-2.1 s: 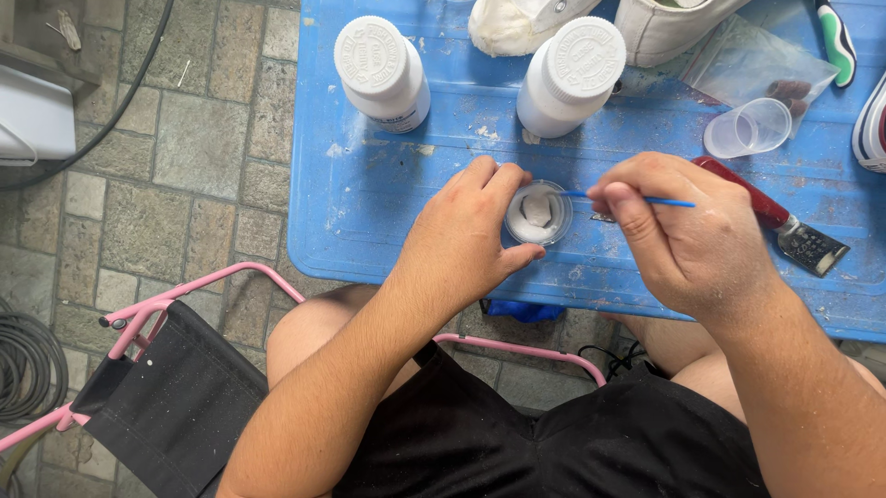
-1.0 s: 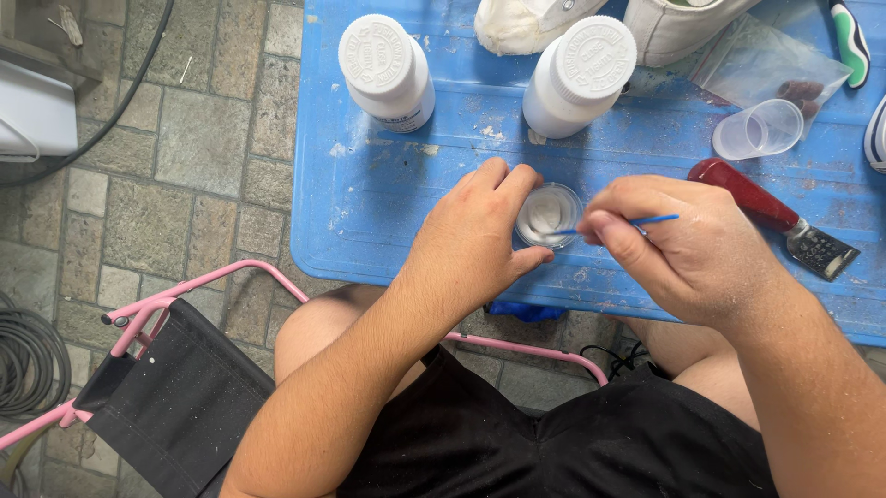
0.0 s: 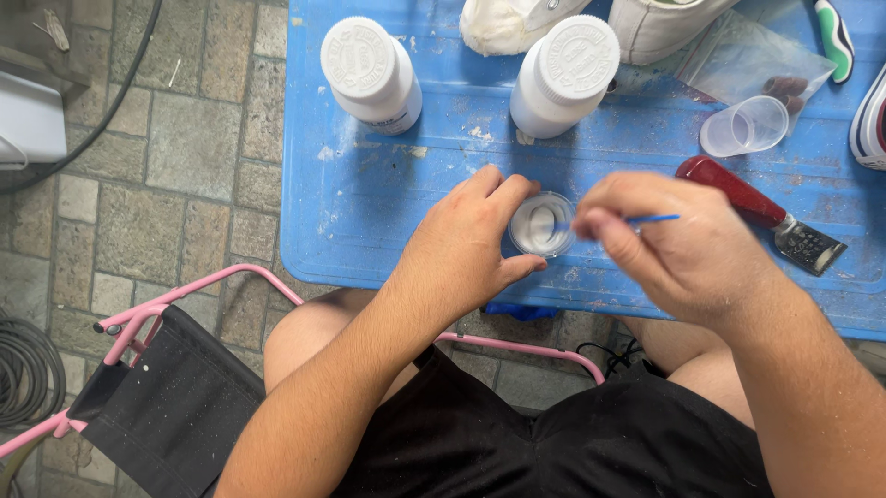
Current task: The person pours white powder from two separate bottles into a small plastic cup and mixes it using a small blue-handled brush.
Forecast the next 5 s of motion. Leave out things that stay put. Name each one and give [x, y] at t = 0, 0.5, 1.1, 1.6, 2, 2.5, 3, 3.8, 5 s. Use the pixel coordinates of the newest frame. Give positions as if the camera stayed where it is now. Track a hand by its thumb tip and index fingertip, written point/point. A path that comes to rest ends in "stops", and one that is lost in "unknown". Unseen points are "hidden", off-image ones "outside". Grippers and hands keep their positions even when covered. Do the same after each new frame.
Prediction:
small blue-handled brush: [612, 224] [623, 219] [616, 216] [634, 213] [624, 229] [617, 231] [623, 215] [628, 212] [629, 211]
right hand: [594, 223]/[586, 226] [601, 219]/[596, 226] [588, 229]/[591, 217] [599, 220]/[606, 211] [594, 243]/[594, 229] [590, 240]/[586, 228] [594, 223]/[594, 209] [590, 223]/[596, 209] [591, 214]/[597, 200]

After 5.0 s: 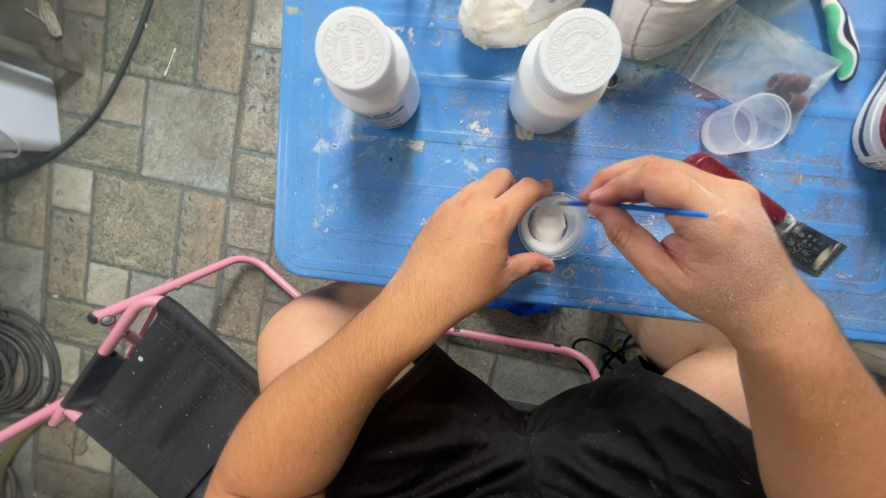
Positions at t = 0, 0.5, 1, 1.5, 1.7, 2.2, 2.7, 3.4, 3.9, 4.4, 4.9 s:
small blue-handled brush: [630, 208] [622, 214] [590, 229] [608, 228] [607, 231] [621, 225] [622, 206] [606, 221] [599, 223] [606, 224] [610, 216]
right hand: [592, 211]/[598, 197] [584, 233]/[593, 211] [566, 249]/[563, 231] [585, 243]/[578, 229] [585, 251]/[576, 231] [585, 247]/[576, 229] [587, 219]/[602, 199] [586, 232]/[600, 222] [585, 232]/[586, 224] [586, 231]/[584, 223] [593, 224]/[595, 216]

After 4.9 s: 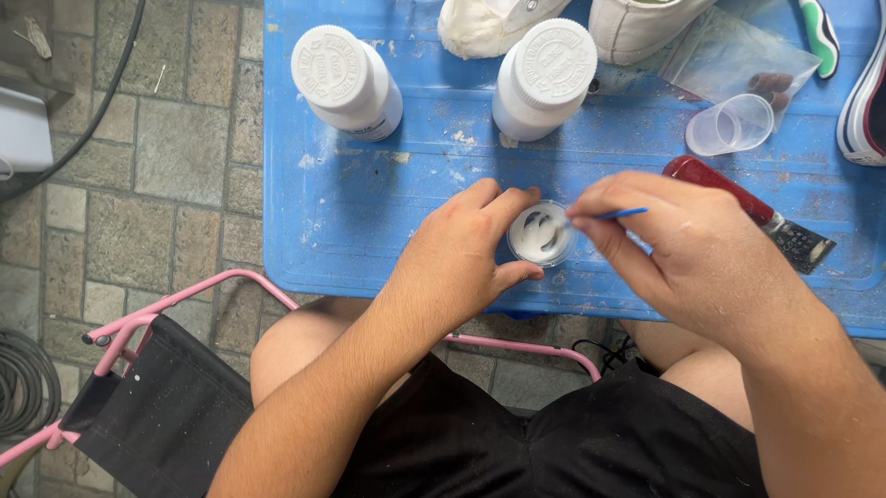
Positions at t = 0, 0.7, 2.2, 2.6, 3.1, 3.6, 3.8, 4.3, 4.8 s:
small blue-handled brush: [595, 219] [586, 229] [607, 217] [595, 233] [622, 218] [617, 223] [633, 212] [615, 224] [620, 219]
right hand: [579, 227]/[580, 219] [570, 240]/[563, 224] [584, 228]/[579, 214] [565, 247]/[551, 226] [584, 228]/[573, 209] [596, 245]/[586, 229] [595, 234]/[581, 217] [589, 242]/[581, 229] [592, 224]/[587, 211]

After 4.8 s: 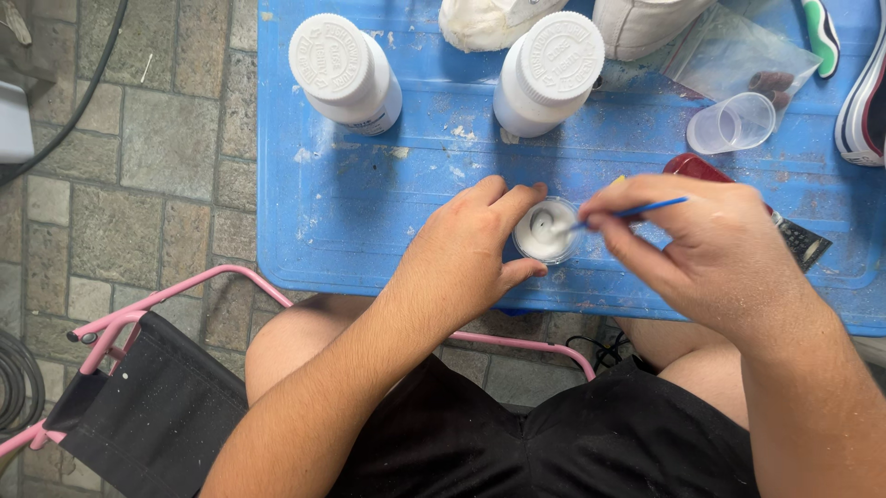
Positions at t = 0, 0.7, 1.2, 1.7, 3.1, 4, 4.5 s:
small blue-handled brush: [620, 214] [593, 238] [616, 210] [624, 194] [619, 222] [615, 238] [623, 245]
left hand: [538, 273]/[542, 189] [537, 274]/[539, 190] [539, 276]/[539, 189] [542, 274]/[544, 189] [543, 276]/[546, 191] [563, 278]/[551, 190] [562, 281]/[554, 194]
right hand: [592, 220]/[587, 207] [568, 257]/[557, 239] [580, 216]/[572, 200] [594, 195]/[587, 185] [590, 237]/[588, 212] [588, 241]/[585, 222] [595, 243]/[591, 237]

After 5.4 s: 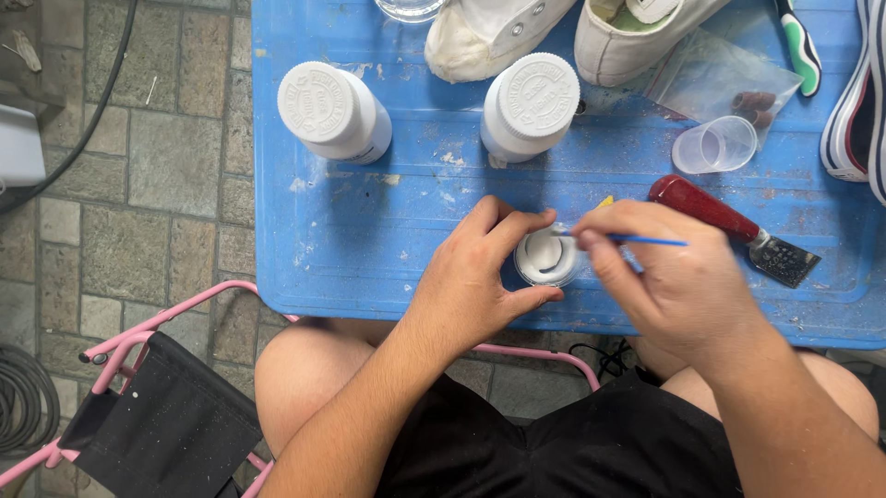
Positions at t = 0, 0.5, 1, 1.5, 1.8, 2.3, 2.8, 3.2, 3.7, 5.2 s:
small blue-handled brush: [619, 238] [611, 261] [620, 256] [627, 233] [607, 250] [597, 258] [600, 256] [617, 239] stops
right hand: [589, 239]/[582, 229] [583, 265]/[577, 256] [587, 259]/[575, 253] [596, 236]/[583, 228] [578, 266]/[571, 256] [576, 274]/[569, 266] [579, 271]/[573, 264] [587, 241]/[585, 233] stops

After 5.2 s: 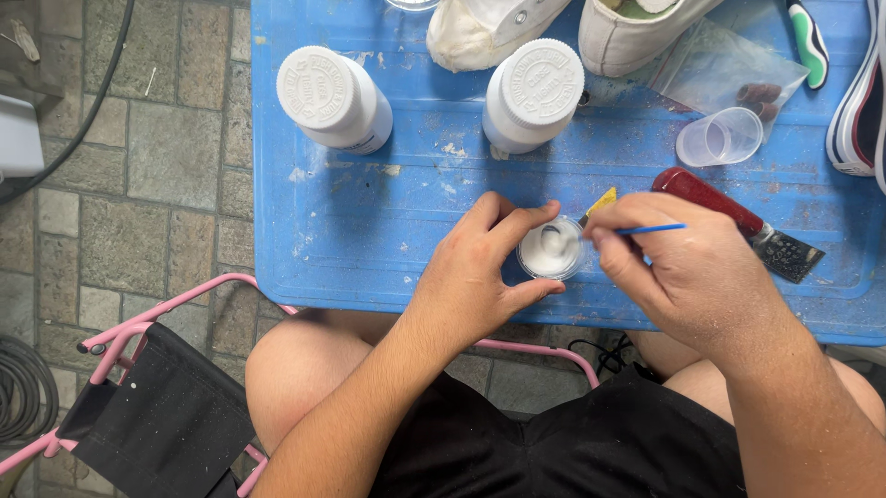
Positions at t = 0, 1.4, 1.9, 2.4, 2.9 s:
small blue-handled brush: [623, 232] [612, 230] [593, 251] [623, 220] [643, 205]
right hand: [597, 235]/[594, 229] [582, 232]/[577, 223] [576, 258]/[576, 249] [595, 224]/[588, 215] [609, 220]/[589, 214]

